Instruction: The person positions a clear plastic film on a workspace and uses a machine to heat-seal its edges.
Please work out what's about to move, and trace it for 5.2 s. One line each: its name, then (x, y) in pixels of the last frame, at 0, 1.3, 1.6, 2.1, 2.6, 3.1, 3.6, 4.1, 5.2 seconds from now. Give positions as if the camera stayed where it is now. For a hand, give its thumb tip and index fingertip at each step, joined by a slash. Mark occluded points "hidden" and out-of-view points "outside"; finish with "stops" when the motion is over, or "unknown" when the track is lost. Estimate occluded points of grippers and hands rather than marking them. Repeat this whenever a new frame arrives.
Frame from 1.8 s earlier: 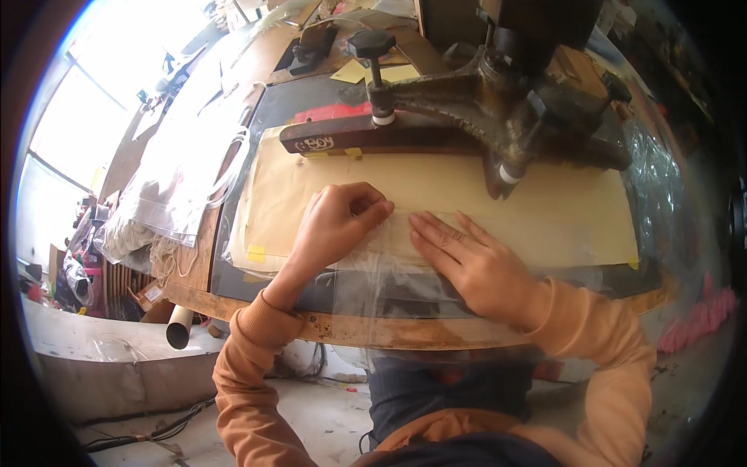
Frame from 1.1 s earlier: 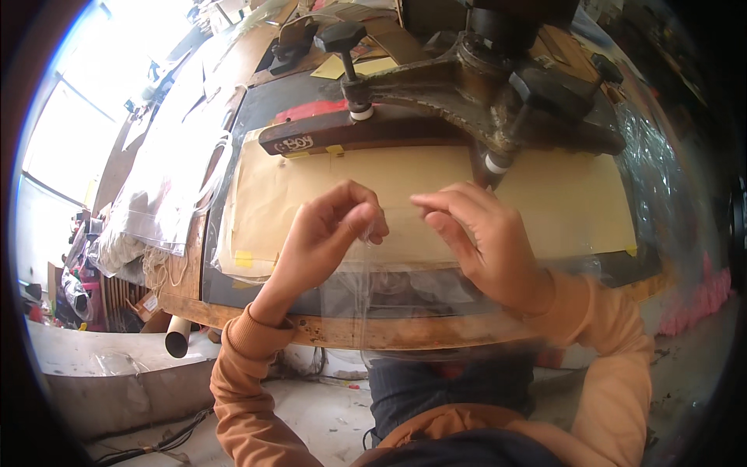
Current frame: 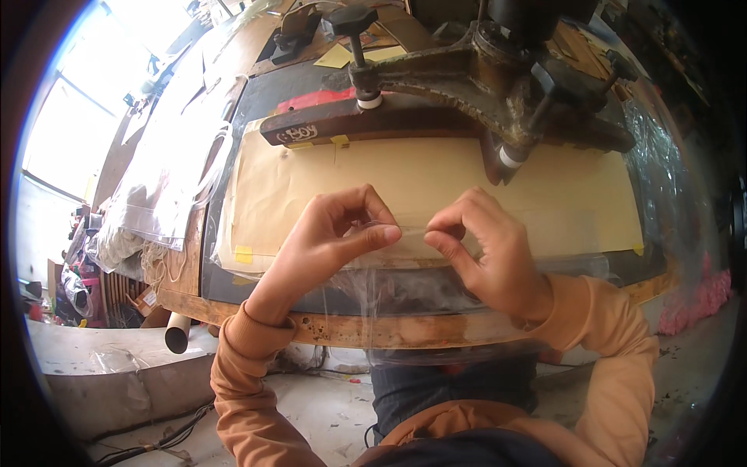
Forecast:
clear plastic film bag: (461, 292) (461, 290) (466, 292) (460, 292) (466, 291) (466, 297) (464, 295) (465, 294) (479, 287)
left hand: (400, 234)/(387, 234) (399, 236)/(401, 225) (397, 233)/(398, 226) (387, 212)/(386, 225) (385, 221)/(384, 225) (378, 228)/(374, 226) (377, 239)/(369, 228) (372, 236)/(378, 206) (360, 203)/(364, 196)
right hand: (429, 241)/(440, 233) (422, 219)/(420, 213) (426, 221)/(419, 208) (414, 249)/(409, 221) (414, 300)/(398, 264) (415, 303)/(408, 276) (411, 310)/(412, 278) (413, 234)/(415, 219) (620, 231)/(612, 220)

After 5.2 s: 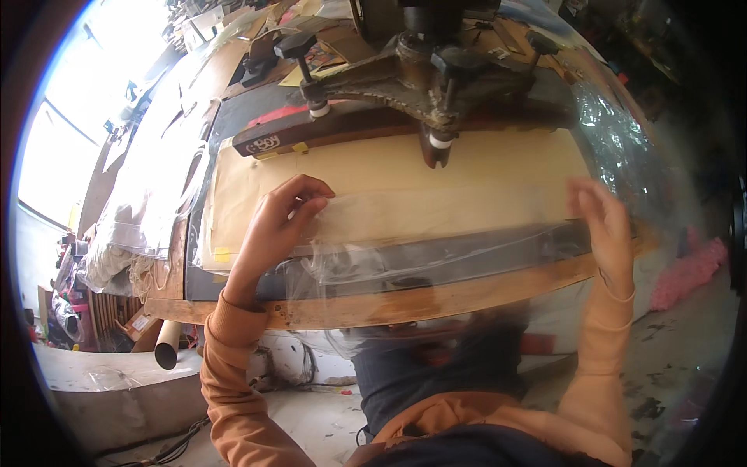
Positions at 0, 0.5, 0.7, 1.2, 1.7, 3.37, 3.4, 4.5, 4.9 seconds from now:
clear plastic film bag: (434, 266) (423, 259) (425, 259) (423, 270) (425, 271) (408, 273) (409, 273) (408, 282) (410, 283)
left hand: (319, 203)/(323, 196) (301, 191)/(308, 187) (302, 190)/(308, 186) (315, 197)/(322, 192) (325, 199)/(334, 192) (331, 223)/(337, 220) (331, 225)/(337, 221) (317, 224)/(332, 235) (321, 229)/(336, 235)
right hand: (571, 197)/(562, 189) (566, 227)/(555, 221) (571, 234)/(560, 228) (554, 281)/(530, 247) (394, 280)/(368, 249) (382, 273)/(354, 242) (381, 274)/(353, 244) (370, 290)/(353, 269) (372, 290)/(351, 274)

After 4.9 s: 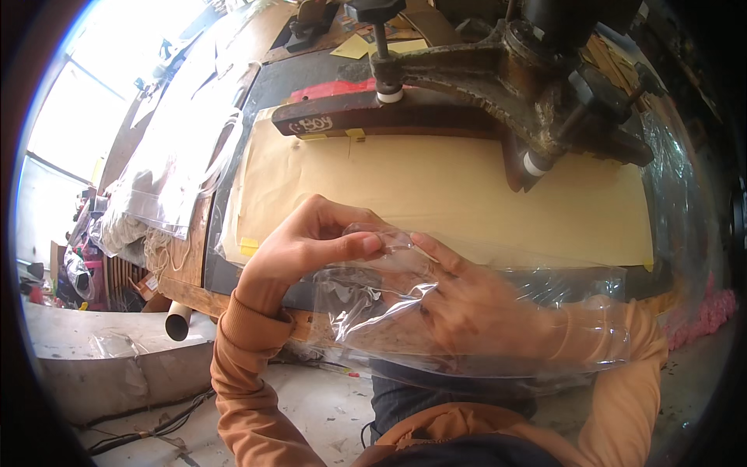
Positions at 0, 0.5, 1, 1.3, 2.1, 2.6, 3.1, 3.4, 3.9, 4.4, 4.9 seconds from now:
clear plastic film bag: (467, 315) (470, 317) (464, 318) (457, 309) (486, 426) (489, 410) (490, 298) (500, 290) (500, 297) (490, 292) (485, 293)
left hand: (381, 247)/(391, 246) (377, 264)/(399, 237) (376, 247)/(405, 236) (377, 231)/(402, 231) (430, 401)/(459, 372) (379, 380)/(416, 350) (400, 206)/(412, 203) (400, 220)/(408, 198) (400, 228)/(443, 217) (468, 287)/(447, 210) (447, 309)/(441, 222)
right hand: (420, 310)/(400, 290) (420, 311)/(399, 289) (430, 311)/(398, 284) (495, 320)/(466, 297) (489, 393)/(504, 372) (585, 344)/(593, 334) (564, 208)/(571, 202) (556, 236)/(538, 224) (559, 251)/(525, 245) (497, 263)/(481, 221) (547, 293)/(548, 234)

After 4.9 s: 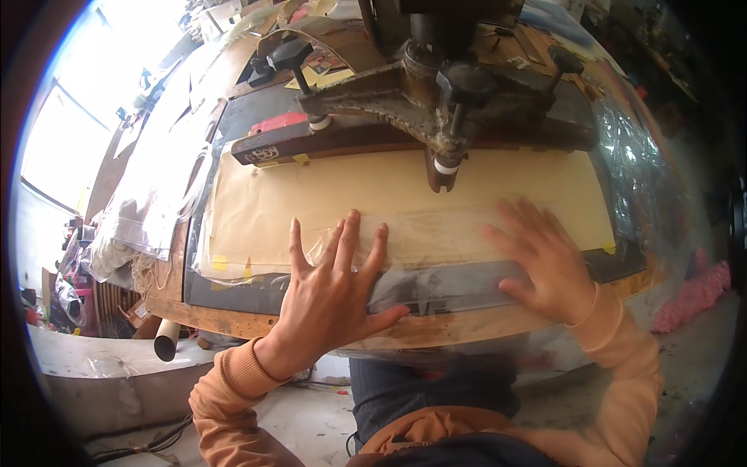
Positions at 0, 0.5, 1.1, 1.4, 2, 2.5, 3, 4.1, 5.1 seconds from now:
clear plastic film bag: (430, 292) (417, 271) (424, 266) (426, 266) (414, 269) stops
left hand: (397, 309)/(380, 229) (367, 238)/(351, 175) (354, 238)/(349, 176) (336, 235)/(342, 168) (341, 233)/(346, 167) (310, 211)/(338, 167) (310, 209)/(337, 166) (306, 214)/(337, 167) (305, 213)/(338, 167)
right hand: (496, 287)/(489, 230) (481, 225)/(474, 174) (483, 237)/(492, 180) (481, 230)/(488, 174) (489, 224)/(495, 173) stops

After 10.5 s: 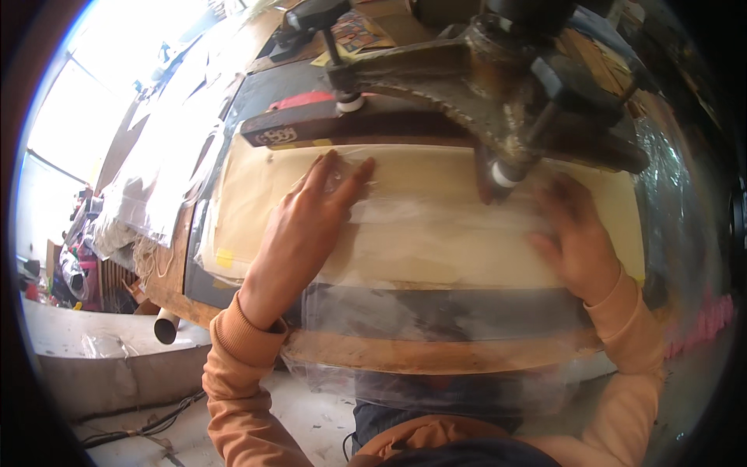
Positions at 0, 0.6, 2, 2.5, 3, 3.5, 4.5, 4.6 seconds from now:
clear plastic film bag: (439, 280) (435, 284) (440, 285) (421, 267) (429, 256) (430, 261) (432, 264) hidden
left hand: (331, 207)/(367, 162) (326, 210)/(362, 162) (327, 213)/(364, 163) (344, 196)/(361, 155) (340, 218)/(334, 173) (329, 214)/(333, 175) (318, 212)/(329, 178) unknown
right hand: (529, 240)/(542, 188) (523, 242)/(538, 194) (530, 240)/(539, 190) (516, 217)/(530, 179) (493, 269)/(535, 200) (502, 264)/(536, 206) (504, 265)/(536, 209) unknown

